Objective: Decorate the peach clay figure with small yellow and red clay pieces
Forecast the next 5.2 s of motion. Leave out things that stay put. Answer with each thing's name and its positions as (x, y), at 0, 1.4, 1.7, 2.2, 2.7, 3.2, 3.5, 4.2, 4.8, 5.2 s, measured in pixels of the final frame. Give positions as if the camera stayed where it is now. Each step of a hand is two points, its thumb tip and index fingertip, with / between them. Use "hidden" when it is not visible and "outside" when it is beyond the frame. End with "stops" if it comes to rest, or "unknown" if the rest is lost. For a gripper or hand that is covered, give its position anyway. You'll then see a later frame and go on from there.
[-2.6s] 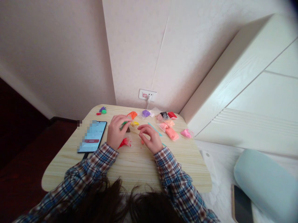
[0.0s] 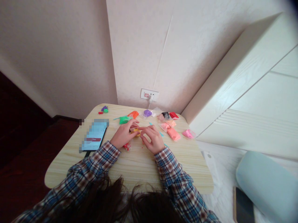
peach clay figure: (143, 142) (143, 142) (143, 142) (143, 142) (143, 142) (143, 142) (143, 142) (144, 135) (141, 132) (140, 131)
left hand: (139, 132)/(140, 123) (137, 131)/(137, 128) (137, 131)/(137, 128) (137, 132)/(138, 129) (139, 130)/(140, 128) (135, 126)/(136, 120) (134, 126)/(135, 121) (133, 123)/(136, 120) (142, 135)/(143, 126) (141, 135)/(141, 127)
right hand: (142, 136)/(140, 137) (139, 137)/(137, 138) (139, 137)/(137, 137) (138, 137)/(137, 138) (147, 129)/(145, 130) (148, 130)/(147, 131) (142, 136)/(142, 137) (142, 131)/(143, 132) (143, 132)/(143, 133) (150, 129)/(148, 133)

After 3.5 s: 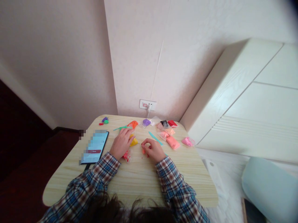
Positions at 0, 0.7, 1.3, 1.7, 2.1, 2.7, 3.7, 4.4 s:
peach clay figure: (144, 151) (144, 145) (140, 142) (139, 141) (137, 139) stops
left hand: (135, 136)/(135, 131) (133, 134)/(136, 131) (141, 146)/(143, 136) (141, 145)/(141, 137) (140, 144)/(139, 136) (139, 138)/(139, 135) (140, 139)/(139, 137) (139, 137)/(138, 135)
right hand: (142, 146)/(142, 147) (142, 140)/(143, 142) (143, 142)/(143, 143) (149, 139)/(147, 143) (155, 133)/(154, 141) (143, 141)/(143, 146) (141, 142)/(144, 143) (148, 140)/(145, 141)

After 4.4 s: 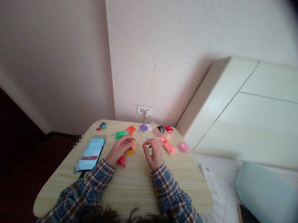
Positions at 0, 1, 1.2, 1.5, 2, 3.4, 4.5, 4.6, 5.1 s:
tiny red clay piece: hidden (143, 146) (143, 146) (141, 147) (140, 150) hidden hidden hidden (140, 151)
right hand: (145, 146)/(142, 147) (144, 145)/(143, 152) (144, 145)/(143, 149) (143, 148)/(141, 150) (141, 151)/(141, 154) (144, 152)/(143, 158) (145, 152)/(143, 157) (145, 152)/(143, 156) (143, 152)/(140, 153)

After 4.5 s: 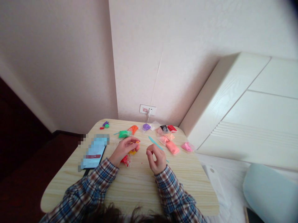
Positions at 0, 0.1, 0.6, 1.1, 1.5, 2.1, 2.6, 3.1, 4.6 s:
right hand: (148, 151)/(147, 157) (148, 151)/(146, 156) (146, 151)/(143, 153) (144, 153)/(143, 158) (145, 154)/(144, 158) (139, 157)/(137, 157) (140, 156)/(139, 160) (141, 157)/(139, 157) (146, 149)/(142, 148)

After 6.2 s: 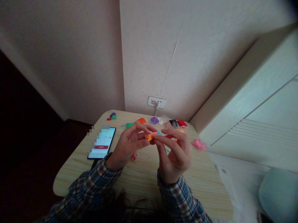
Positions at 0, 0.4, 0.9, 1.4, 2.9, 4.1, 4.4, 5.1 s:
peach clay figure: (152, 137) (151, 140) (150, 141) (151, 141) (153, 147) (157, 164) (156, 164) (142, 143)
small yellow clay piece: (149, 138) (150, 140) (151, 141) (151, 142) (150, 148) (153, 166) (153, 166) (136, 139)
left hand: (151, 143)/(149, 136) (154, 146)/(150, 140) (156, 147)/(150, 140) (156, 148)/(150, 141) (154, 156)/(149, 148) (158, 175)/(153, 166) (157, 175)/(154, 166) (138, 141)/(139, 138)
right hand: (158, 139)/(155, 137) (158, 141)/(155, 137) (156, 142)/(153, 137) (156, 142)/(153, 138) (160, 157)/(154, 151) (169, 177)/(160, 172) (170, 178)/(159, 168) (166, 144)/(163, 142)

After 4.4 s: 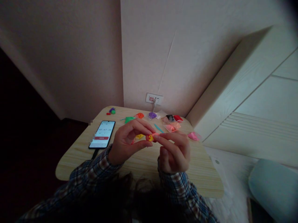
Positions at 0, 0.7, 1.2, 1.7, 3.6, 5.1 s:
peach clay figure: (153, 137) (140, 124) (144, 129) (153, 147) (151, 145) (154, 143)
small yellow clay piece: (150, 138) (136, 120) (140, 126) (149, 145) (152, 147) (151, 144)
left hand: (154, 146)/(151, 138) (137, 121)/(139, 121) (141, 129)/(142, 125) (151, 149)/(153, 142) unknown
right hand: (164, 148)/(156, 138) (162, 133)/(160, 131) (156, 136)/(155, 135) (155, 135)/(155, 136) (157, 146)/(155, 147) (165, 148)/(158, 147)

